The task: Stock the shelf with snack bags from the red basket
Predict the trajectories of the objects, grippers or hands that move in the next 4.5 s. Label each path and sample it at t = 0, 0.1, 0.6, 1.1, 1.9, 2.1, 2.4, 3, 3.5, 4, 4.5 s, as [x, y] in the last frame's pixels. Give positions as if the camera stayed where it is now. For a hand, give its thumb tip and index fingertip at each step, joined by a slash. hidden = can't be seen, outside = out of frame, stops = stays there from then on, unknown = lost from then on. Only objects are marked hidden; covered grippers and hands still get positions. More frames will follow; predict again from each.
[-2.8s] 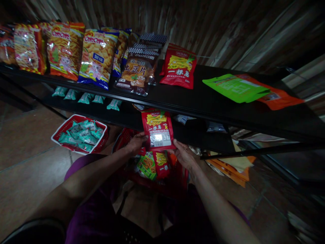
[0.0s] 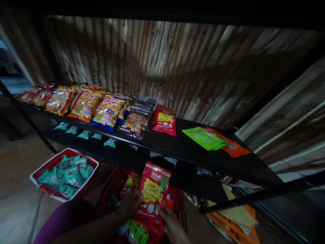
red snack bag with yellow sticks pictured: [152, 197] [155, 198] [174, 124] [166, 126] [167, 127] [167, 127] [167, 128] [167, 128] [167, 128] [168, 128] [166, 130]
right hand: [159, 214]/[157, 212] [160, 223]/[158, 218] [182, 141]/[177, 141] [176, 137]/[173, 139] [176, 133]/[180, 131] [176, 132]/[179, 130] [176, 134]/[178, 131] [175, 134]/[177, 131] [174, 134]/[178, 130] [171, 128]/[170, 122] [168, 122]/[170, 118]

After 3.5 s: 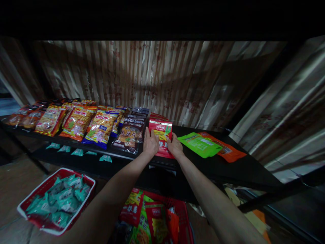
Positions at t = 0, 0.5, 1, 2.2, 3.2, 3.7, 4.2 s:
red snack bag with yellow sticks pictured: [158, 223] [158, 223] [158, 223] [158, 223] [158, 223] [156, 221] [154, 218]
left hand: [157, 141]/[153, 135] [163, 146]/[157, 137] [163, 146]/[156, 136] [161, 144]/[153, 136] outside unknown
right hand: [169, 143]/[173, 138] [165, 137]/[164, 131] [162, 132]/[163, 127] [172, 141]/[171, 137] unknown

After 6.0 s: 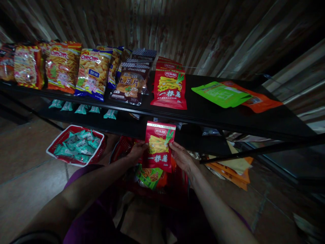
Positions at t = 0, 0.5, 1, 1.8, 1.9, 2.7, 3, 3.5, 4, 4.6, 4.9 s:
red snack bag with yellow sticks pictured: [159, 146] [160, 145] [155, 138] [156, 135] [156, 135] [156, 137] [152, 139] [152, 140] [155, 142] [149, 139] [151, 142]
left hand: [151, 149]/[151, 150] [153, 155]/[152, 154] [151, 149]/[149, 150] [153, 158]/[153, 145] [153, 158]/[153, 145] [149, 148]/[149, 145] [144, 141]/[142, 142] [144, 142]/[141, 145] [150, 148]/[147, 144] [153, 146]/[154, 141] [146, 139]/[155, 142]
right hand: [169, 149]/[168, 148] [169, 150]/[170, 148] [165, 156]/[164, 151] [167, 151]/[168, 148] [168, 151]/[168, 148] [168, 153]/[168, 148] [167, 155]/[166, 150] [167, 157]/[166, 152] [170, 158]/[169, 154] [162, 167]/[156, 161] [156, 171]/[149, 162]

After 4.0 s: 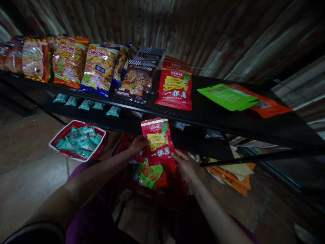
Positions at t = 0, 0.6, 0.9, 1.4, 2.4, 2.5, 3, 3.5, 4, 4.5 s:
red snack bag with yellow sticks pictured: [158, 141] [152, 137] [154, 141] [154, 144] [163, 154] [164, 154] [167, 149] [166, 152] [162, 148] [161, 149]
left hand: [152, 147]/[149, 143] [156, 145]/[156, 140] [149, 138]/[158, 141] [150, 139]/[156, 143] [156, 148]/[160, 148] [156, 148]/[160, 147] [155, 145]/[156, 147] unknown
right hand: [172, 159]/[171, 154] [163, 167]/[158, 160] [157, 170]/[151, 161] [158, 169]/[155, 160] [179, 146]/[181, 145] [179, 146]/[181, 145] [182, 146]/[186, 144] [181, 146]/[184, 145] [179, 147]/[178, 146] [173, 149]/[175, 148]

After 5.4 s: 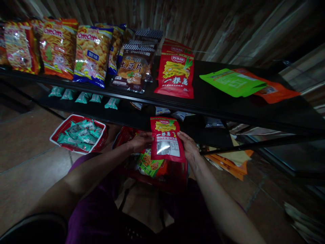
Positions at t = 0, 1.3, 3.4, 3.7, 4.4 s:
red snack bag with yellow sticks pictured: [167, 138] [160, 128] [162, 133] [162, 133] [162, 138]
left hand: [156, 145]/[156, 142] [150, 137]/[149, 135] unknown
right hand: [177, 138]/[180, 137] [177, 145]/[173, 141] [167, 146]/[168, 133] [166, 146]/[167, 134] [168, 147]/[166, 144]

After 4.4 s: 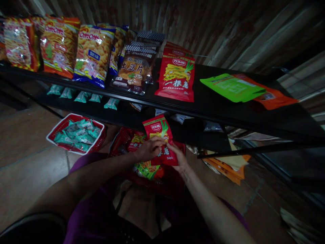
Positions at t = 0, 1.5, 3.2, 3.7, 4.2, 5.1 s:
red snack bag with yellow sticks pictured: [161, 140] [162, 148] [180, 65] [181, 64] [182, 65] [182, 76]
left hand: [162, 156]/[169, 150] [156, 170]/[160, 161] [171, 89]/[167, 74] [173, 89]/[167, 76] [172, 88]/[168, 74] [179, 90]/[173, 73]
right hand: [167, 150]/[165, 146] [168, 155]/[163, 158] [189, 79]/[188, 79] unknown

